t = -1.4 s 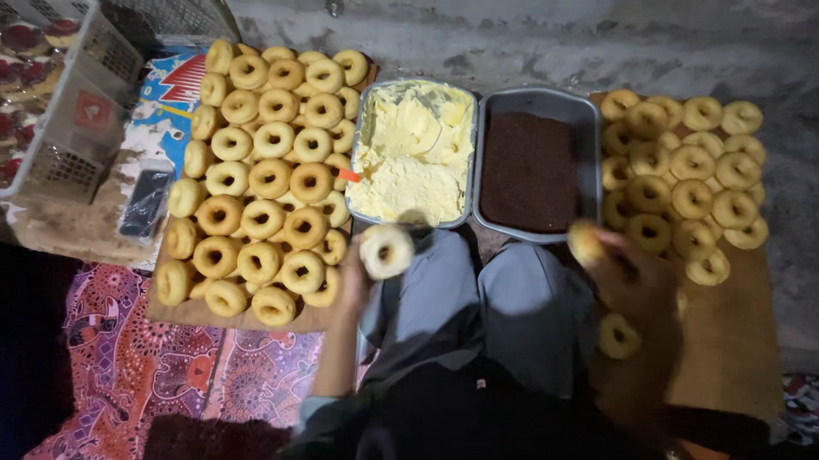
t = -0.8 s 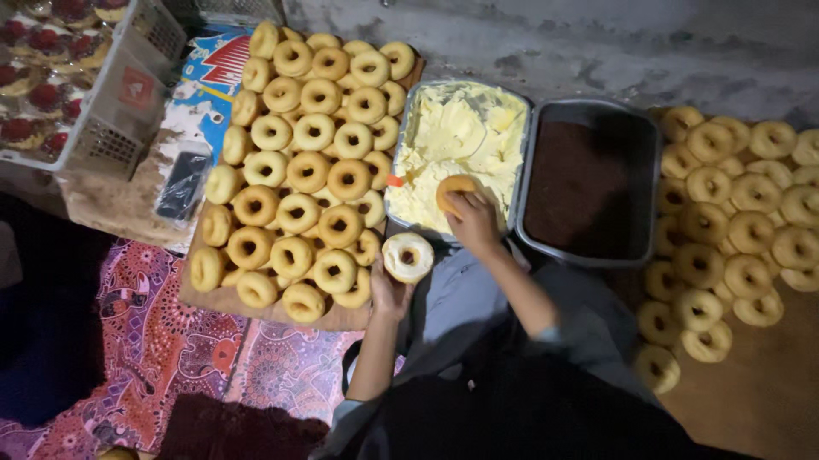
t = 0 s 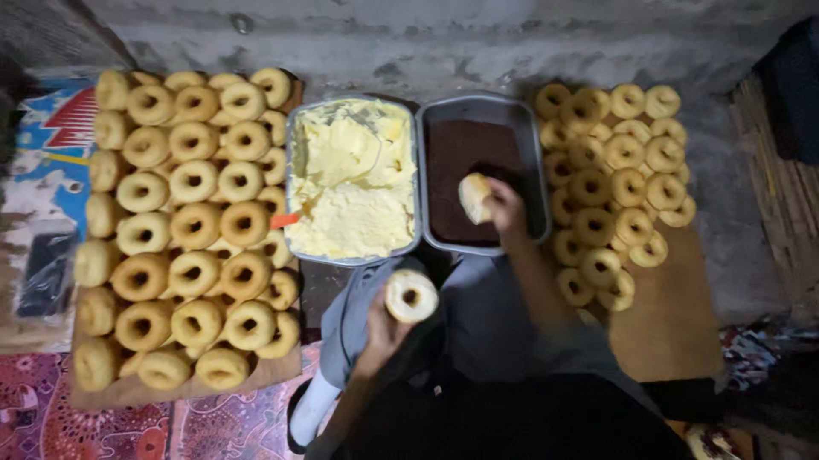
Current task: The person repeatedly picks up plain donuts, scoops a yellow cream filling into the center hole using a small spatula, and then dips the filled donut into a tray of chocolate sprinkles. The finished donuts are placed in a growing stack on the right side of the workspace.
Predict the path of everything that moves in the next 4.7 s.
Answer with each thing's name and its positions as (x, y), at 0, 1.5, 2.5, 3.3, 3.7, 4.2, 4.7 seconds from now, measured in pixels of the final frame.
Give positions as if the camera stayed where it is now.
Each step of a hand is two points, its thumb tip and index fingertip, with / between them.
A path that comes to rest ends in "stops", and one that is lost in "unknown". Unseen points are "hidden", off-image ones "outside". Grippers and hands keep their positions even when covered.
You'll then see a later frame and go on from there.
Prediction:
ring donut: (411, 296) (393, 289) (485, 198) (594, 277) (675, 369) (662, 344) (661, 348)
ring donut: (476, 198) (711, 374) (708, 347) stops
ring donut: (585, 322) (585, 322) (585, 322) (585, 322) (585, 322) (585, 322) (620, 253)
ring donut: (600, 267) (600, 267) (600, 267) (600, 267) (600, 267) (600, 267) (632, 254)
left hand: (380, 287)/(403, 279) (397, 273)/(418, 271) (414, 262)/(432, 260) (412, 266)/(428, 261) (411, 266)/(427, 262) (415, 268)/(430, 264) (419, 274)/(432, 270)
right hand: (471, 211)/(470, 188) (778, 379)/(762, 370) (493, 199)/(489, 191) (624, 278)/(612, 266) (715, 366)/(710, 358) (693, 337)/(702, 337) (641, 251)/(644, 243)

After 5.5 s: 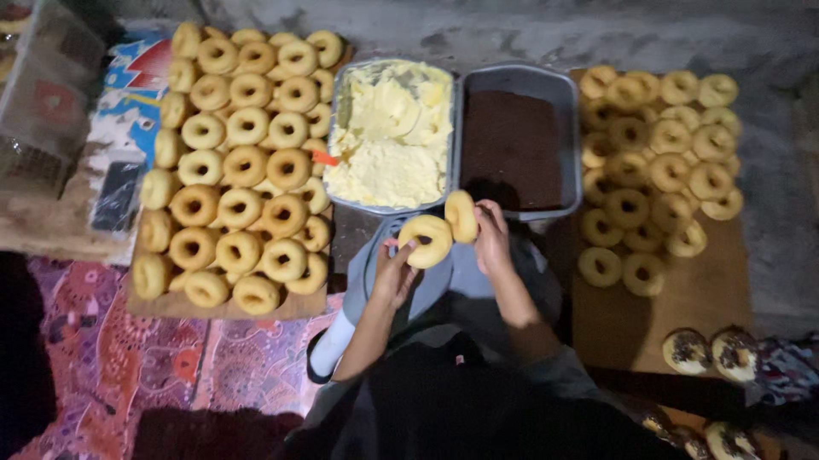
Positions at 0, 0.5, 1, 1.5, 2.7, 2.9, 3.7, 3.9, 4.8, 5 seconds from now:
ring donut: (425, 240) (328, 246) (355, 220) (361, 224) (358, 241) (356, 243) (422, 231) (422, 231) (434, 247) (435, 246)
ring donut: (461, 216) (346, 223) (369, 175) (374, 174) (372, 198) (383, 233) (440, 226) (468, 208) (618, 295) (648, 353)
left hand: (411, 242)/(401, 238) (324, 257)/(321, 253) (341, 232)/(348, 237) (345, 221)/(359, 220) (324, 235)/(350, 222) (330, 234)/(358, 223) (404, 220)/(427, 213) (396, 223)/(419, 215) (410, 234)/(432, 231) (412, 233)/(435, 230)
right hand: (473, 212)/(472, 205) (348, 246)/(342, 236) (358, 192)/(358, 178) (364, 189)/(362, 175) (365, 228)/(359, 210) (386, 250)/(378, 232) (446, 251)/(446, 221) (476, 220)/(473, 193) (644, 302)/(639, 291) (673, 350)/(668, 343)

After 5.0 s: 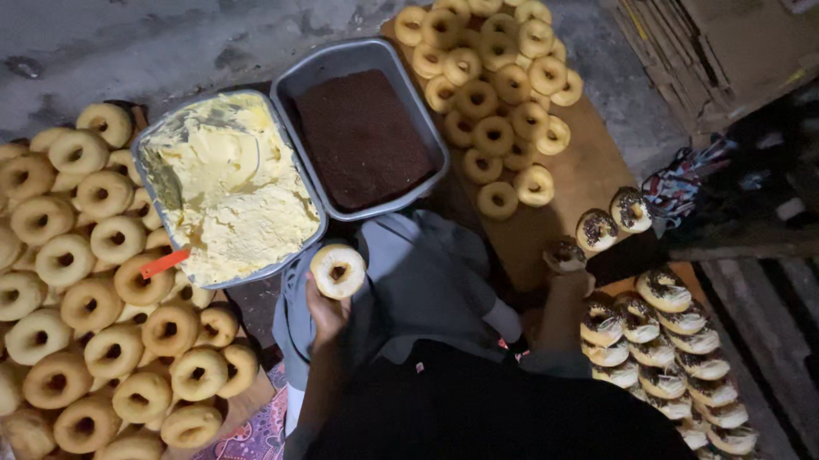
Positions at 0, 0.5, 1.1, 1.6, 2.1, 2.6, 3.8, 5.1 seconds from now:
ring donut: (338, 271) (337, 271) (374, 208) (367, 175) (510, 244) (536, 271) (527, 269) (527, 269)
ring donut: (496, 199) (496, 199) (496, 199) (496, 199) (496, 199) (496, 199) (496, 199) (408, 245)
ring donut: (534, 185) (534, 185) (534, 185) (534, 185) (534, 185) (534, 185) (534, 185) (424, 236)
left hand: (306, 274)/(328, 256) (307, 272)/(330, 255) (325, 261)/(347, 254) (346, 264)/(348, 258) (361, 260)/(343, 240) (360, 262)/(342, 239) (358, 261)/(343, 241) (381, 287)/(357, 265)
right hand: (579, 246)/(574, 241) (587, 246)/(586, 246) (384, 183)/(377, 184) (367, 180)/(365, 166) (534, 239)/(521, 225) (554, 260)/(553, 255) (553, 232)/(593, 240) (431, 239)/(433, 226)

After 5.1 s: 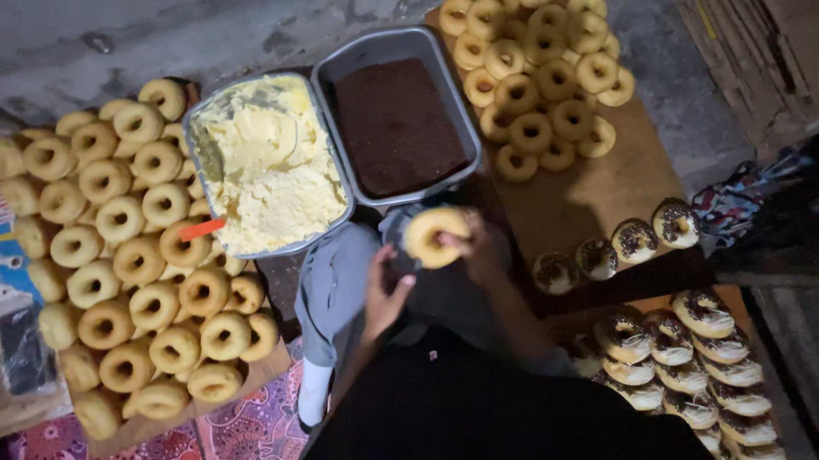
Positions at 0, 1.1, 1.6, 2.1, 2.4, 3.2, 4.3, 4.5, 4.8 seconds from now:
ring donut: (596, 258) (596, 258) (596, 260) (594, 251) (518, 172) (526, 207) (592, 254) hidden hidden
ring donut: (434, 238) (372, 271) (381, 269) (383, 268) (384, 266) (385, 269) (380, 268) (361, 290) (329, 326)
ring donut: (452, 230) (377, 278) (377, 279) (378, 277) (380, 277) (380, 279) (376, 278) (367, 280) (353, 301)
left hand: (401, 275)/(380, 251) (359, 277)/(356, 260) (365, 278)/(356, 261) (367, 277)/(358, 260) (368, 277)/(358, 259) (367, 278)/(359, 260) (364, 277)/(356, 259) (352, 283)/(349, 266) (332, 303)/(321, 293)
right hand: (455, 233)/(460, 220) (618, 242)/(621, 242) (621, 249)/(620, 254) (631, 239)/(616, 236) (543, 163)/(527, 156) (552, 203)/(538, 190) (615, 252)/(615, 250) (592, 237)/(596, 234) (395, 263)/(389, 253)

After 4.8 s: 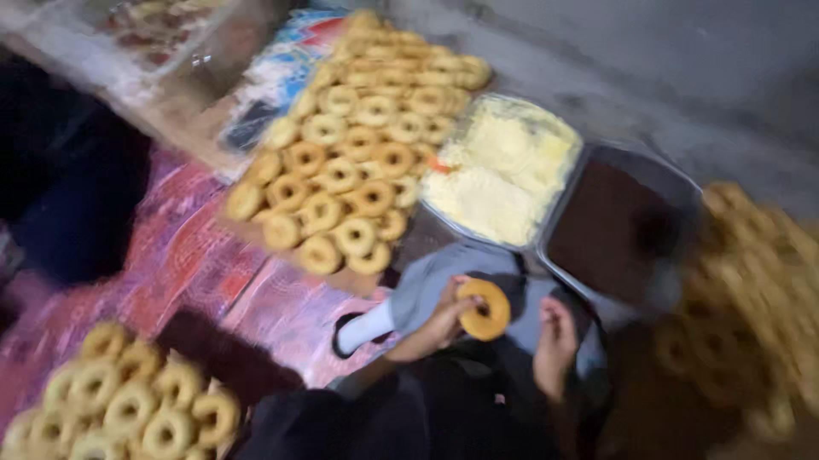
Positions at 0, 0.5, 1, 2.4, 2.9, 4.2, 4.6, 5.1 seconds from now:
ring donut: (442, 308) (361, 308) (383, 251) (445, 232) (484, 248) (507, 255) (523, 302) (518, 302)
ring donut: (482, 309) (364, 304) (390, 257) (478, 207) (517, 252) (534, 262) (592, 243) (636, 291)
left hand: (476, 296)/(471, 282) (340, 289)/(346, 287) (362, 242)/(386, 237) (422, 222)/(446, 216) (466, 238)/(490, 234) (496, 238)/(520, 239) (503, 278)/(524, 285) (498, 280)/(518, 286)
right hand: (547, 318)/(548, 307) (366, 326)/(363, 296) (395, 283)/(392, 263) (474, 231)/(474, 212) (516, 275)/(520, 248) (530, 292)/(543, 257) (594, 246)/(604, 232) (664, 309)/(657, 291)

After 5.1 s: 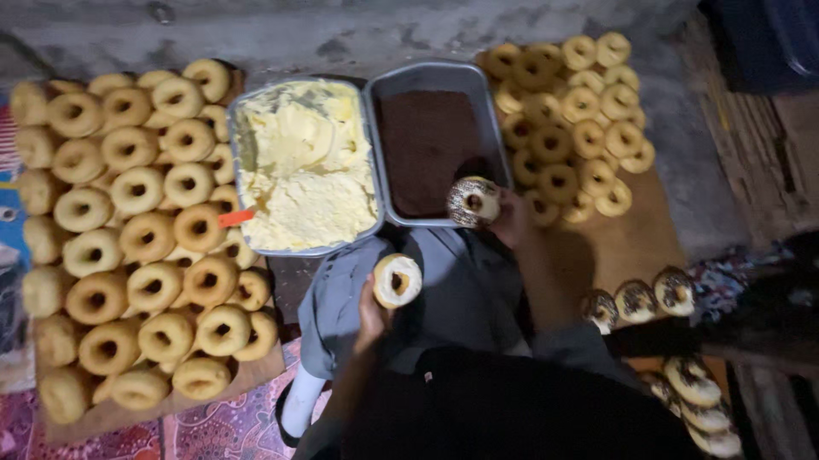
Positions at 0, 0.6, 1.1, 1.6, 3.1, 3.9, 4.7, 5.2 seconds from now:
ring donut: (397, 281) (394, 273) (418, 285) (429, 184) (554, 268) stops
ring donut: (473, 202) (567, 283) (561, 295) stops
ring donut: (539, 208) (539, 208) (539, 208) (539, 208) (539, 208) (539, 208) (537, 209) (354, 270)
ring donut: (558, 183) (558, 183) (558, 183) (558, 183) (558, 183) (558, 183) (553, 201) (382, 244)
left hand: (368, 276)/(388, 267) (367, 269)/(390, 259) (396, 268)/(421, 263) (368, 277)/(389, 267) (372, 264)/(393, 253) (370, 261)/(391, 250) (372, 267)/(389, 253) (332, 273)/(352, 256)
right hand: (502, 201)/(488, 189) (571, 299)/(591, 281) (496, 286)/(488, 271) (435, 177)/(433, 170) (583, 276)/(603, 263) (575, 224)/(603, 213) (540, 201)/(553, 195) (377, 264)/(379, 239)

